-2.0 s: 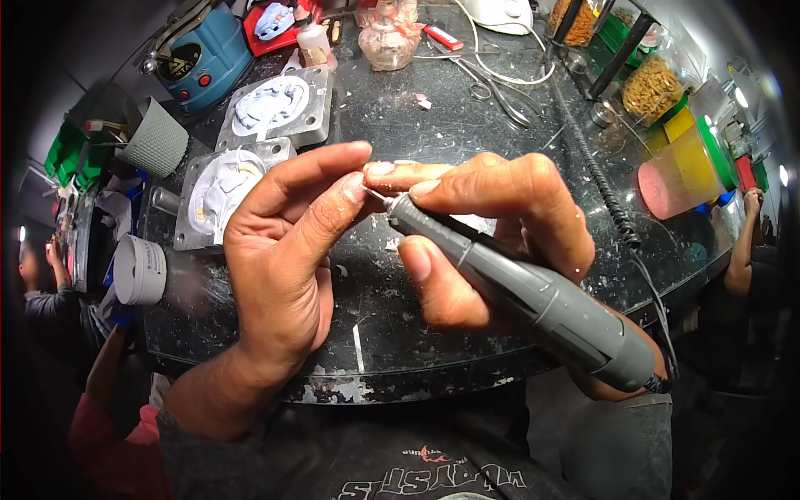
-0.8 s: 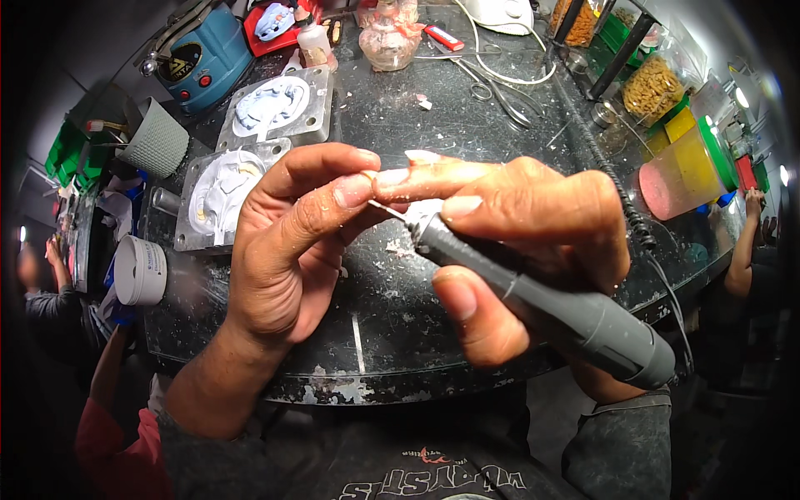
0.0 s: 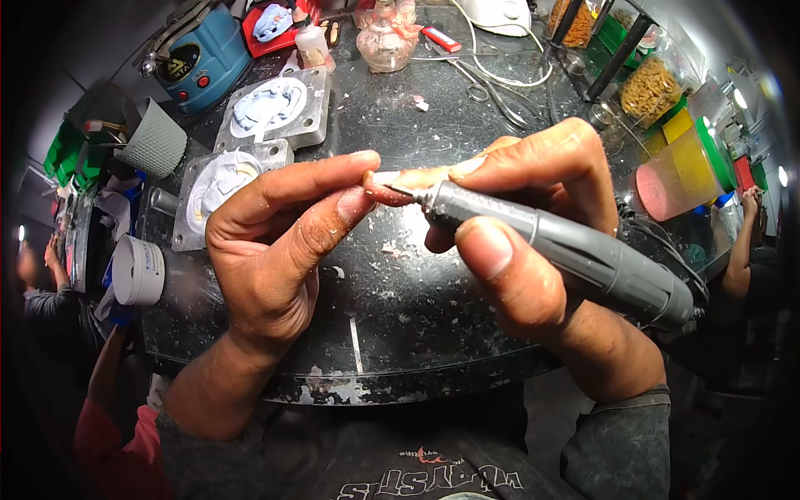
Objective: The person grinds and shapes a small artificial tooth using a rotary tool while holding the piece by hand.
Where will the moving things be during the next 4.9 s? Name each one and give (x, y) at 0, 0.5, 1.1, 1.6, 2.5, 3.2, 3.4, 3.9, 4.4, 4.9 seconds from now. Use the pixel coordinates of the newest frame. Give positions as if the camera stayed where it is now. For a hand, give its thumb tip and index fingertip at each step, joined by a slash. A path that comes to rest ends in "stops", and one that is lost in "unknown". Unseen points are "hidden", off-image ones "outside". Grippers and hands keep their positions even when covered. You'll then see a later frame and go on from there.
grey rotary tool: (559, 250) (546, 272) (532, 313) (545, 280) (566, 207) (632, 113) (624, 100) (596, 90) (585, 155) (553, 240)
small artificial tooth: (368, 180) (359, 177) hidden hidden hidden hidden hidden hidden (403, 141) (422, 185)
left hand: (345, 202)/(345, 155) (335, 191)/(338, 152) (346, 192)/(361, 165) (362, 228)/(361, 157) (328, 157)/(333, 129) (464, 144)/(450, 134) (515, 132)/(511, 113) (511, 128)/(507, 114) (385, 132)/(399, 117) (396, 177)/(408, 161)
right hand: (461, 239)/(485, 170) (418, 264)/(467, 174) (417, 272)/(444, 207) (418, 278)/(469, 180) (448, 159)/(471, 131) (570, 36)/(568, 42) (577, 44)/(579, 50) (554, 41)/(561, 49) (486, 71)/(479, 49) (450, 197)/(462, 156)

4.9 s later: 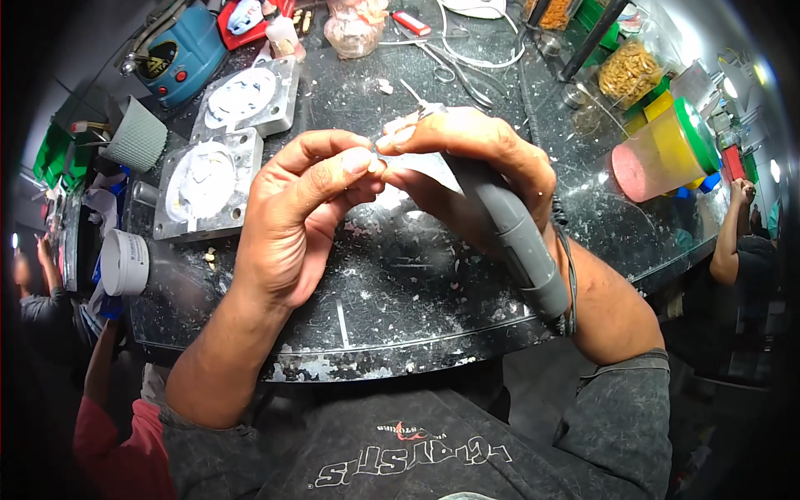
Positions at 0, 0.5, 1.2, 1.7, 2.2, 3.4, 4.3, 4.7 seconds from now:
grey rotary tool: (504, 215) (517, 228) (538, 213) (531, 232) (520, 265) hidden (523, 257) (523, 258)
small artificial tooth: (374, 164) (384, 166) (363, 167) (348, 168) (351, 189) stops
left hand: (347, 158)/(361, 142) (357, 177)/(368, 143) (363, 197)/(370, 159) (313, 181)/(343, 126) (317, 203)/(350, 148) (320, 205)/(341, 152) (327, 207)/(343, 157) (325, 207)/(335, 154)
right hand: (399, 174)/(403, 134) (406, 173)/(422, 129) (404, 184)/(433, 109) (446, 217)/(439, 123) (417, 262)/(434, 196) unknown

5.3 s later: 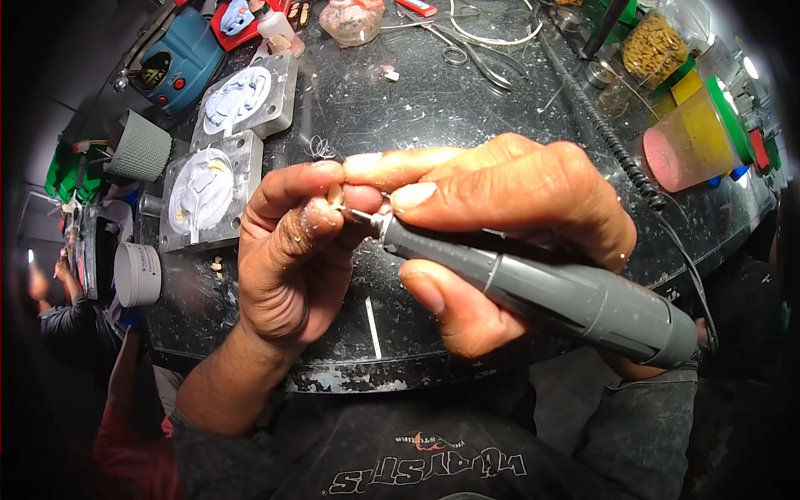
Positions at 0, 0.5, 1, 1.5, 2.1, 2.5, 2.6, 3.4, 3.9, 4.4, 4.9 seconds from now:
grey rotary tool: (538, 282) (547, 290) (537, 284) (551, 299) (545, 283) (556, 291) (555, 283) (547, 135) (535, 123) (528, 127) (570, 203)
small artificial tooth: (334, 197) (333, 197) (335, 195) (329, 207) (321, 205) (326, 208) (322, 207) hidden hidden hidden hidden
right hand: (400, 261)/(405, 194) (411, 264)/(418, 194) (402, 261)/(407, 200) (419, 276)/(428, 212) (392, 267)/(411, 208) (414, 281)/(429, 220) (428, 268)/(445, 187) (421, 109)/(432, 87) (422, 105)/(432, 81) (415, 115)/(425, 88) (413, 151)/(433, 95)

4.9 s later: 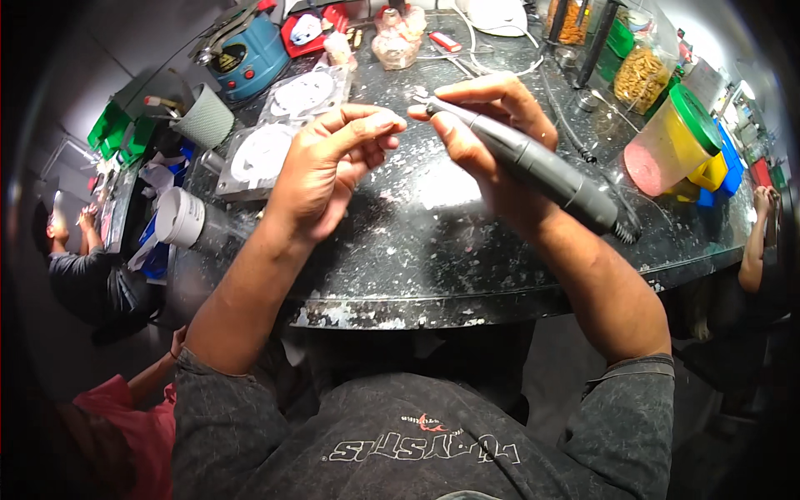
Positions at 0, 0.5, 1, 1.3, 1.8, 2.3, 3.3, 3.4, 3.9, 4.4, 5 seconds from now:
grey rotary tool: (531, 162) (508, 173) (501, 175) (503, 177) (511, 178) stops
small artificial tooth: hidden (398, 130) (399, 136) (395, 137) (396, 142) (393, 145) stops
left hand: (373, 114)/(386, 113) (379, 133)/(395, 118) (377, 140)/(389, 131) (371, 135)/(384, 124) (374, 138)/(388, 126) (370, 142)/(387, 129) stops
right hand: (431, 124)/(445, 95) (425, 148)/(439, 114) (425, 156)/(436, 115) (434, 158)/(440, 118) (435, 156)/(443, 125) (432, 159)/(437, 134) stops

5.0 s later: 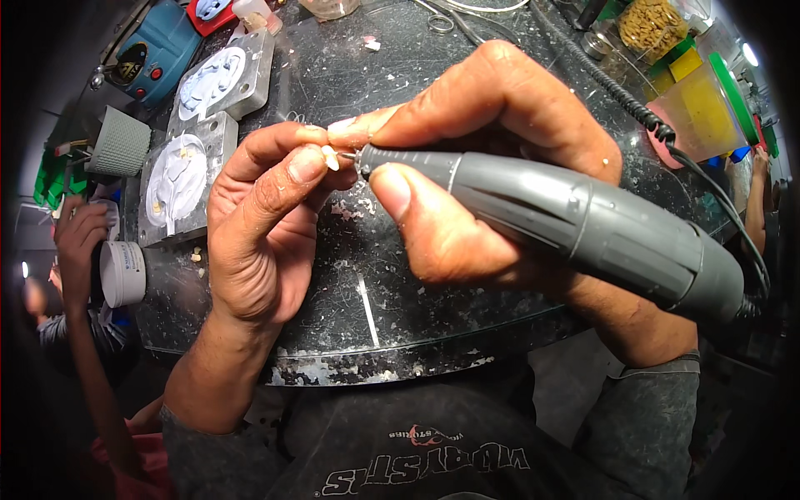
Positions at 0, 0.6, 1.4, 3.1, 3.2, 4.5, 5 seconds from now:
grey rotary tool: (552, 215) (556, 212) (555, 210) (559, 217) (559, 217) (555, 209) (553, 198)
left hand: (290, 162)/(311, 124) (289, 164)/(309, 125) (290, 158)/(307, 122) (292, 181)/(305, 125) (293, 180)/(306, 125) (297, 193)/(307, 134) (292, 184)/(304, 128)
right hand: (385, 178)/(388, 132) (389, 175)/(390, 133) (393, 177)/(393, 128) (420, 181)/(421, 124) (419, 181)/(420, 124) (402, 174)/(401, 126) (411, 169)/(411, 122)

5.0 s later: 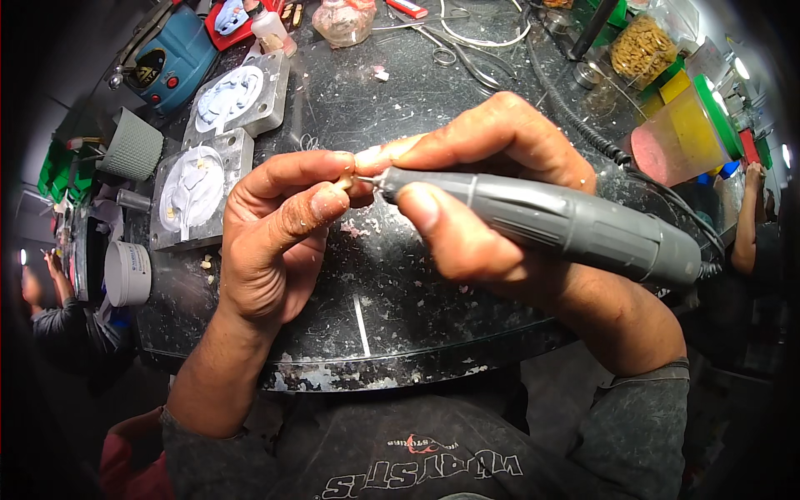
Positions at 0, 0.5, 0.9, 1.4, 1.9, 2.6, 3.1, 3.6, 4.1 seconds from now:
grey rotary tool: (541, 219) (546, 221) (540, 207) (540, 205) (545, 197) (545, 225) (532, 239) stops
small artificial tooth: (344, 182) (345, 180) (346, 183) (345, 183) (346, 182) (334, 164) (344, 161) (345, 160) (338, 159)
left hand: (319, 200)/(331, 152) (321, 196)/(336, 150) (323, 199)/(332, 152) (324, 202)/(334, 149) (324, 201)/(337, 148) (321, 184)/(327, 120) (321, 177)/(323, 146) (333, 186)/(325, 144) (321, 180)/(329, 126)
right hand: (423, 192)/(425, 153) (427, 190)/(420, 152) (392, 187)/(404, 153) (422, 182)/(416, 154) (419, 181)/(412, 154) (432, 195)/(443, 131) (420, 204)/(431, 147) (410, 211)/(426, 142) (417, 198)/(425, 140)

